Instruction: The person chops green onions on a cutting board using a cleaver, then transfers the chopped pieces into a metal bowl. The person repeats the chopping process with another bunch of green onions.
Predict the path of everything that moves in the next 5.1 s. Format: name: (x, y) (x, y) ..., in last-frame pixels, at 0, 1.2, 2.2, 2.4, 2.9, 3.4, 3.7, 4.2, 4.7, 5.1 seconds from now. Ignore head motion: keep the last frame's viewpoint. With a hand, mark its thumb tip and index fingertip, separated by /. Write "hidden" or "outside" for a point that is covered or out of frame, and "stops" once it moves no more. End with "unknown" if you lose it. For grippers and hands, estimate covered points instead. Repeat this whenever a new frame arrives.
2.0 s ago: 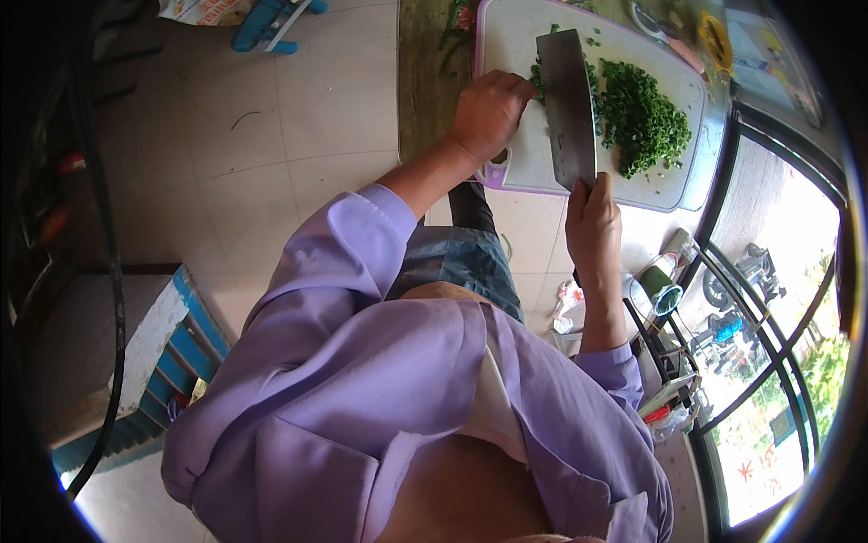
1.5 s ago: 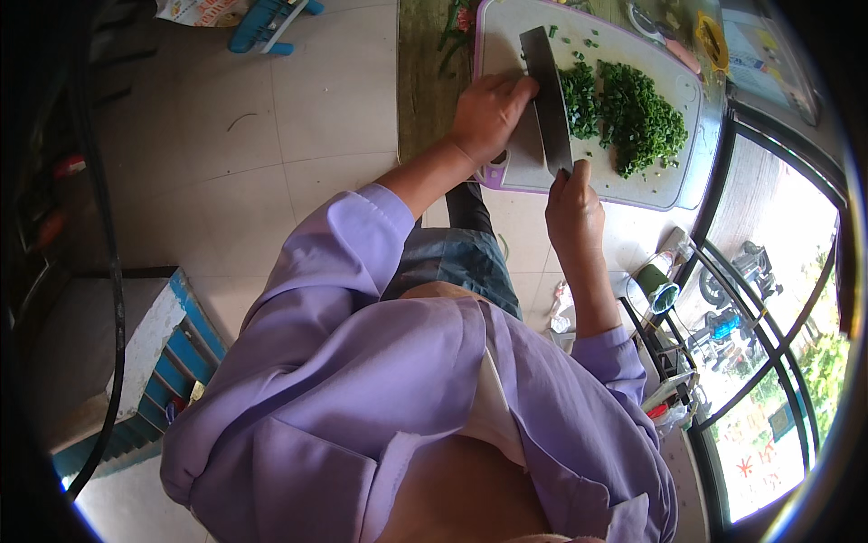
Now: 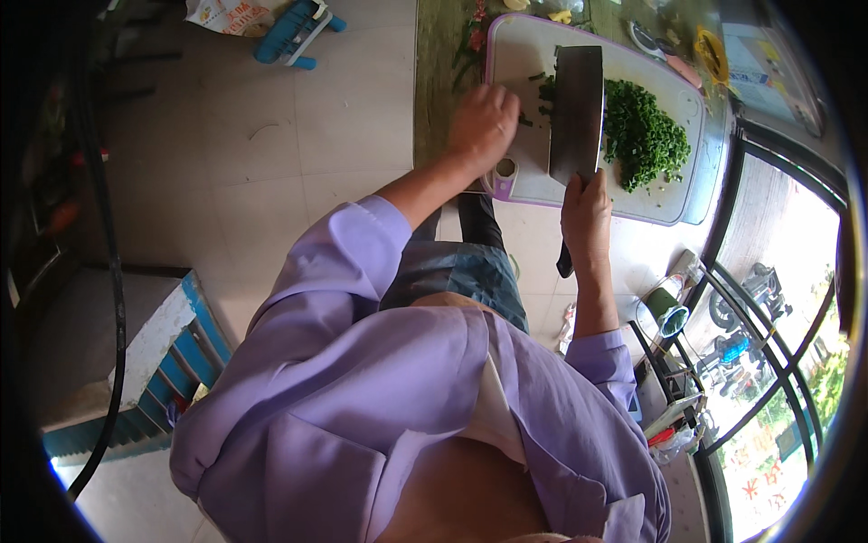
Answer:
steel cleaver with black handle: (576, 115) (600, 144) (637, 176) (603, 169) (635, 199) (672, 131) (638, 57) (618, 43) (629, 39) (629, 39)
left hand: (507, 111)/(508, 108) (491, 67)/(494, 42) (615, 150)/(626, 119) (659, 231)/(683, 202) (612, 186)/(622, 143) (568, 157)/(572, 145) (566, 166)/(573, 157) (599, 177)/(596, 167) (589, 216)/(581, 210) (494, 379)/(485, 378)
right hand: (575, 176)/(584, 181) (613, 199)/(589, 210) (662, 245)/(683, 238) (652, 247)/(673, 240) (659, 262)/(678, 261) (697, 208)/(712, 195) (679, 122)/(688, 105) (667, 102)/(671, 86) (658, 121)/(660, 102) (525, 266)/(512, 262)

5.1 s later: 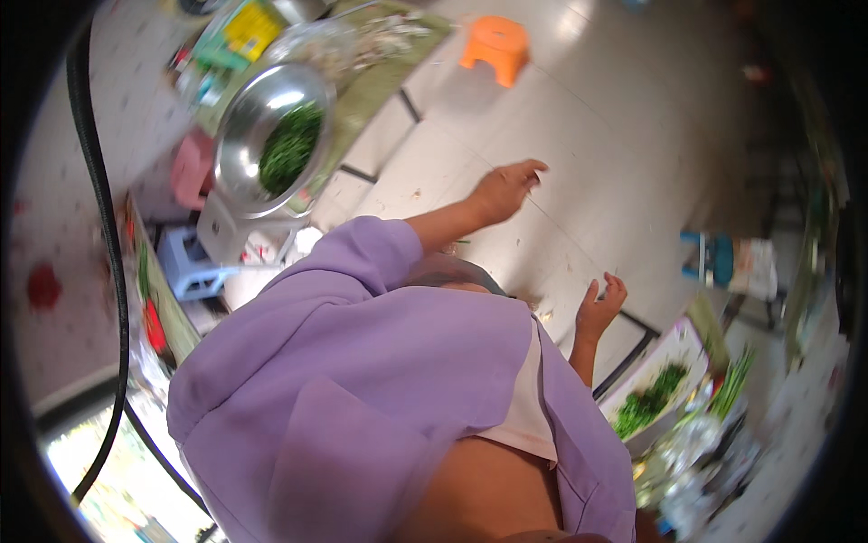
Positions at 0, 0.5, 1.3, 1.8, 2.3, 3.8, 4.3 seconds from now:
large metal bowl: (274, 140) (310, 147) (421, 137) (465, 230) (449, 255) (488, 212) (493, 199)
pile of chopped green onions: (648, 400) (648, 400) (648, 400) (648, 400) (608, 331) (608, 321) (617, 366)
left hand: (535, 184)/(539, 175) (299, 208)/(293, 211) (366, 198)/(368, 198) (356, 202)/(367, 195) (350, 204)/(363, 202) (379, 204)/(396, 193) (388, 196)/(412, 188)
right hand: (595, 283)/(606, 276) (466, 168)/(469, 161) (518, 230)/(511, 228) (501, 405)/(512, 397) (580, 447)/(599, 448) (725, 268)/(722, 279) (507, 232)/(527, 234)

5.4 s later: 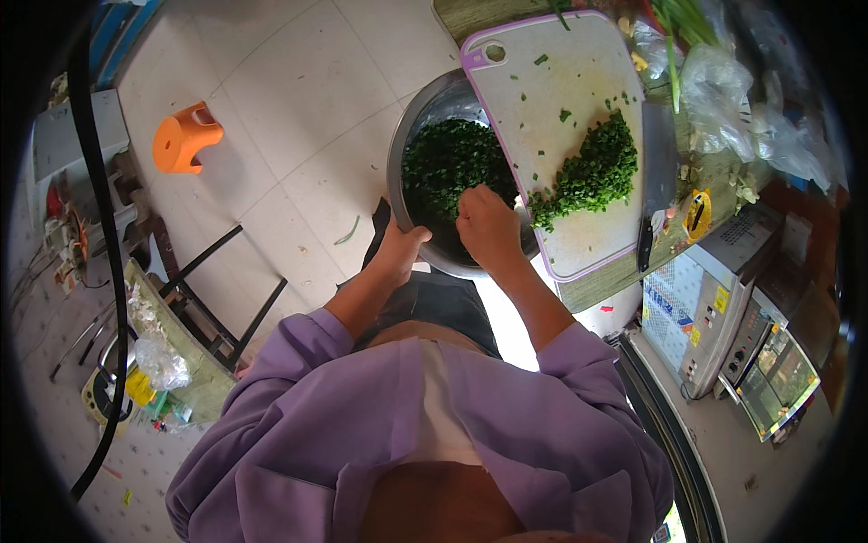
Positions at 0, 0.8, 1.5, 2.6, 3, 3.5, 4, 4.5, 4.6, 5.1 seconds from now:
large metal bowl: (460, 174) (455, 175) (471, 199) (473, 209) (481, 220) (481, 223) (471, 213) (469, 200) (469, 195) (460, 183)
pile of chopped green onions: (594, 168) (594, 168) (591, 170) (573, 149) (573, 149) (573, 149) (573, 149) (573, 149) (573, 149) (561, 144)
left hand: (428, 229)/(423, 210) (423, 229)/(416, 206) (429, 242)/(423, 224) (437, 251)/(433, 229) (441, 256)/(438, 237) (443, 255)/(439, 236) (434, 246)/(433, 228) (426, 230)/(427, 212) (425, 227)/(425, 210) (425, 224)/(420, 208)
right hand: (465, 218)/(461, 206) (485, 149)/(490, 146) (631, 165)/(632, 149) (490, 246)/(493, 217) (578, 188)/(602, 164) (540, 251)/(576, 229) (504, 245)/(538, 219) (478, 245)/(504, 212) (510, 223)/(537, 192) (602, 105)/(621, 85)

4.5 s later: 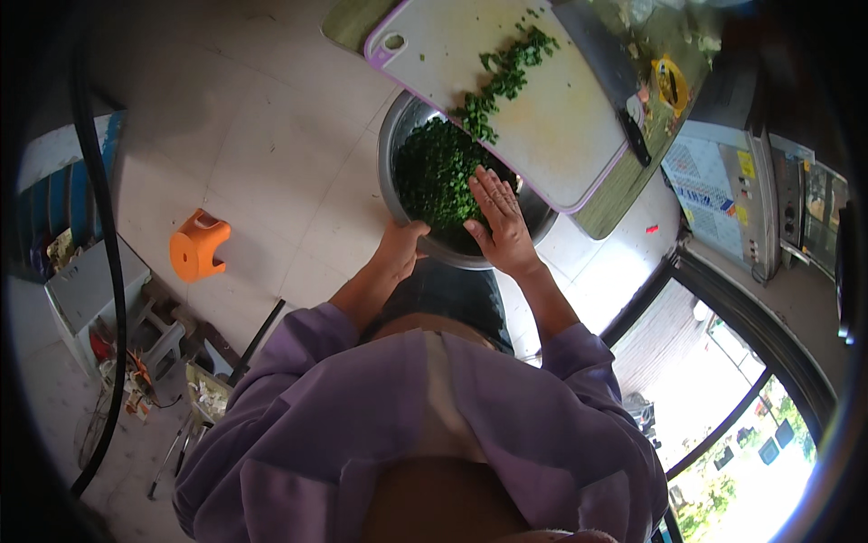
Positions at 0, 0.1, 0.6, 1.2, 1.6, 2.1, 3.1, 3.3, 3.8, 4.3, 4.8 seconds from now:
large metal bowl: (453, 181) (450, 174) (441, 158) (434, 163) (435, 169) (435, 166) (425, 163) (423, 162) (419, 162) (421, 166) (423, 153)
pile of chopped green onions: (506, 77) (506, 77) (499, 86) (414, 157) stops
right hand: (473, 216)/(480, 173) (491, 181)/(499, 140) (518, 33)/(525, 5) (443, 193)/(433, 155) (463, 192)/(449, 160) (460, 152)/(476, 103) (458, 190)/(446, 168) (484, 138)/(490, 96) (431, 194)/(415, 153) (444, 183)/(455, 129) (458, 112)/(458, 65)

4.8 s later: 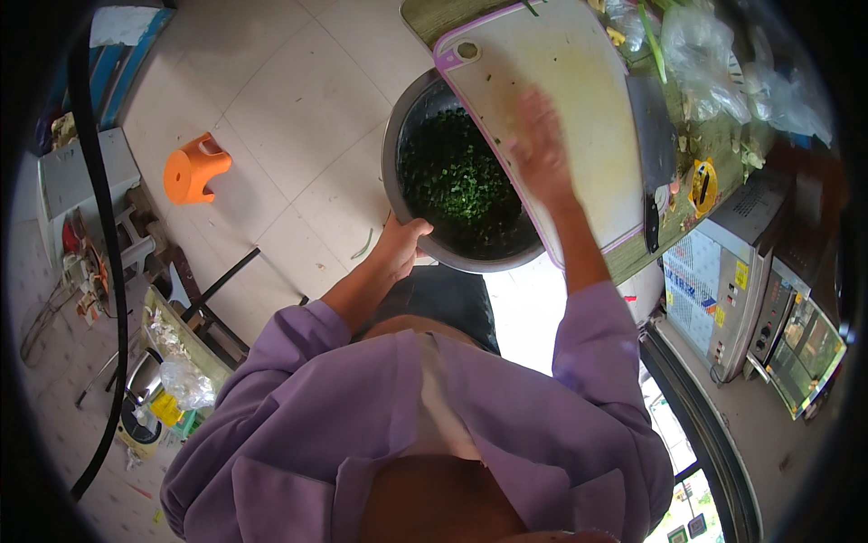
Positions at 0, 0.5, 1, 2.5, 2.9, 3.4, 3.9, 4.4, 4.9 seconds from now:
large metal bowl: (457, 174) (452, 160) (456, 175) (254, 412) (233, 397) (193, 358) stops
pile of chopped green onions: (457, 176) (457, 176) (457, 176) (261, 422) (236, 398) (204, 349) hidden hidden hidden
left hand: (428, 224)/(422, 205) (428, 218)/(423, 200) (423, 214)/(422, 195) (308, 397)/(309, 398) (289, 394)/(295, 381) (234, 145)/(269, 137) (250, 39)/(243, 43) outside unknown
right hand: (501, 141)/(520, 97) (454, 172)/(458, 118) (447, 227)/(444, 192) (276, 319)/(259, 312) (283, 253)/(271, 241) (375, 68)/(371, 57) outside outside unknown

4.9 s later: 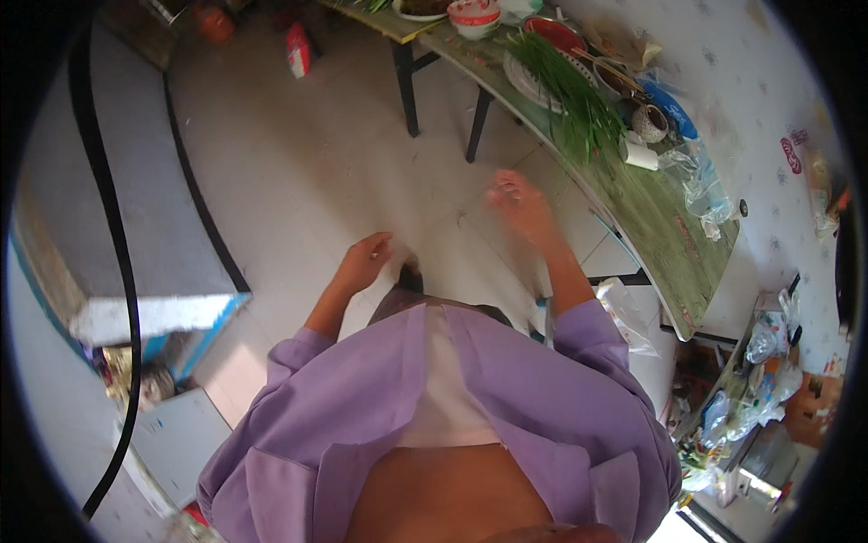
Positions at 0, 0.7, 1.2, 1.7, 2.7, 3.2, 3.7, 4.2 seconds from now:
bunch of long green onions: (572, 98) (549, 99) (547, 100) (540, 92) (510, 268) (440, 409) (409, 470) (489, 517)
left hand: (393, 248)/(391, 236) (513, 62)/(514, 71) (530, 55)/(533, 63) (548, 51)/(550, 61) (478, 241)/(496, 242) (427, 412)/(439, 429) (421, 492)/(429, 501) (509, 537)/outside
right hand: (494, 196)/(502, 177) (546, 55)/(565, 56) (535, 64)/(545, 72) (542, 77)/(546, 62) (469, 241)/(500, 236) (448, 393)/(465, 389) (433, 457)/(444, 460) (506, 498)/(512, 506)

